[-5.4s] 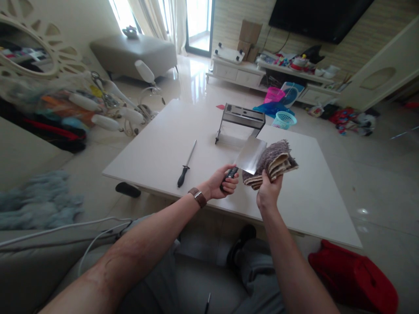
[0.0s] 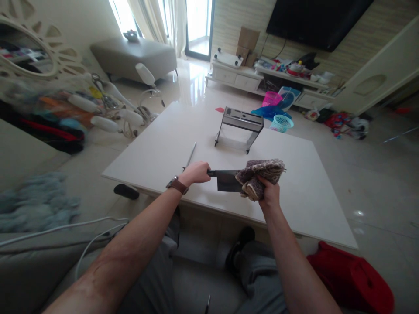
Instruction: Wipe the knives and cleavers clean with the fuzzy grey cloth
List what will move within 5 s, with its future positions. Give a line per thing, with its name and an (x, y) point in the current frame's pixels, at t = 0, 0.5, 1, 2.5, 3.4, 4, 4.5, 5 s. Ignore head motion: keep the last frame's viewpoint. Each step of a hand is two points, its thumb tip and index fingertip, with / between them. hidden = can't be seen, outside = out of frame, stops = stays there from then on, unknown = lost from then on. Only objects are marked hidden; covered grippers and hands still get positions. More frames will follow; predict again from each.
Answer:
steel cleaver with black handle: (230, 180) (242, 172) (258, 158) stops
fuzzy grey cloth: (260, 176) (269, 173) (253, 175) (247, 178) stops
left hand: (206, 178)/(208, 178) (221, 183)/(220, 184) (230, 183)/(228, 187) stops
right hand: (258, 175)/(263, 173) (264, 171)/(263, 169) (247, 174)/(248, 173) (242, 176)/(243, 176) stops

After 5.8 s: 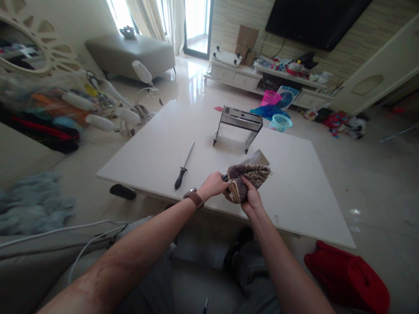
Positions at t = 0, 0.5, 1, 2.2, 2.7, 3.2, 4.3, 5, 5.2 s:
steel cleaver with black handle: (253, 160) (253, 159) (253, 159) (253, 160) (253, 160) (253, 159) (258, 155) (254, 149) (255, 146)
fuzzy grey cloth: (245, 179) (245, 180) (245, 179) (245, 179) (245, 179) (245, 179) (260, 174) (255, 170) (252, 166)
left hand: (230, 183)/(226, 188) (228, 184)/(225, 188) (229, 184)/(225, 188) (228, 184)/(225, 189) (229, 184)/(226, 189) (229, 185)/(225, 190) (233, 180)/(231, 185) (227, 175)/(225, 180) (230, 176)/(227, 182)
right hand: (241, 177)/(240, 177) (241, 177)/(240, 177) (241, 177)/(240, 178) (240, 177)/(240, 178) (240, 177)/(240, 178) (241, 178)/(242, 178) (254, 172)/(252, 170) (260, 170)/(256, 167) (254, 172)/(255, 167)

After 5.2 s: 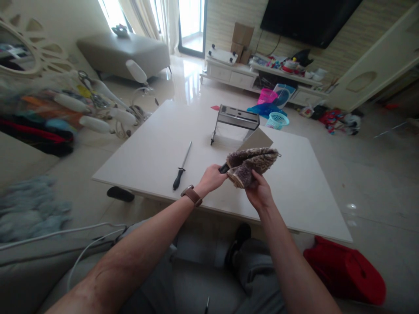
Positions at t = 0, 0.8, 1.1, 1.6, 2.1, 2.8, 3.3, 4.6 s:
steel cleaver with black handle: (252, 144) (266, 147) (243, 151) (222, 138) (259, 149) (267, 150) (267, 152) (265, 153)
fuzzy grey cloth: (249, 164) (256, 168) (272, 168) (266, 167) (254, 170) (254, 169) (254, 171) (252, 172)
left hand: (228, 174)/(225, 180) (230, 176)/(224, 179) (228, 172)/(224, 173) (225, 172)/(217, 171) (239, 195)/(231, 194) (236, 193)/(239, 191) stops
right hand: (251, 170)/(252, 165) (249, 172)/(254, 168) (264, 169)/(264, 164) (265, 172)/(264, 166) (249, 173)/(250, 169) (245, 171)/(249, 168) stops

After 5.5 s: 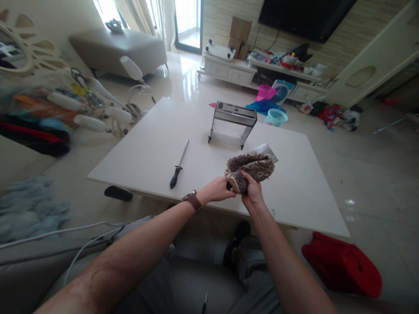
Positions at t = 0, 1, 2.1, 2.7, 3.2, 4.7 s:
steel cleaver with black handle: (262, 150) (238, 170) (235, 169) (232, 171) stops
fuzzy grey cloth: (249, 169) (272, 168) (273, 165) (264, 166) stops
left hand: (233, 194)/(236, 190) (213, 187)/(212, 188) (207, 182)/(209, 183) stops
right hand: (241, 170)/(245, 168) (263, 167)/(263, 167) (264, 167)/(266, 165) (258, 171)/(262, 168) stops

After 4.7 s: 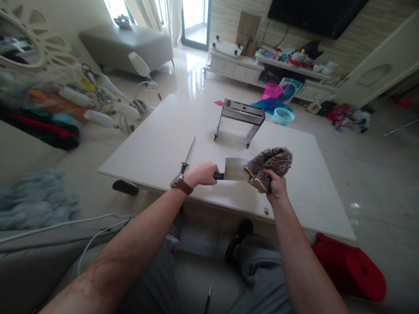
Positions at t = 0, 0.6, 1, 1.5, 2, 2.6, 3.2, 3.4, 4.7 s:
steel cleaver with black handle: (237, 169) (237, 169) (237, 169) (241, 166) (270, 140) (268, 143) (261, 145) (261, 146) (262, 148)
fuzzy grey cloth: (269, 166) (269, 166) (269, 166) (281, 164) (260, 161) (257, 164) (253, 162) (253, 163) (253, 166)
left hand: (212, 180)/(214, 181) (212, 181)/(214, 181) (212, 180)/(213, 181) (213, 178)/(215, 180) (241, 184)/(242, 183) (241, 186)/(242, 184) (240, 183)/(239, 182) (239, 184)/(239, 183) (240, 186)/(241, 183)
right hand: (262, 170)/(266, 167) (262, 169)/(266, 168) (262, 170)/(266, 167) (273, 165)/(274, 164) (254, 163)/(255, 161) (251, 165)/(253, 164) (247, 164)/(249, 163) stops

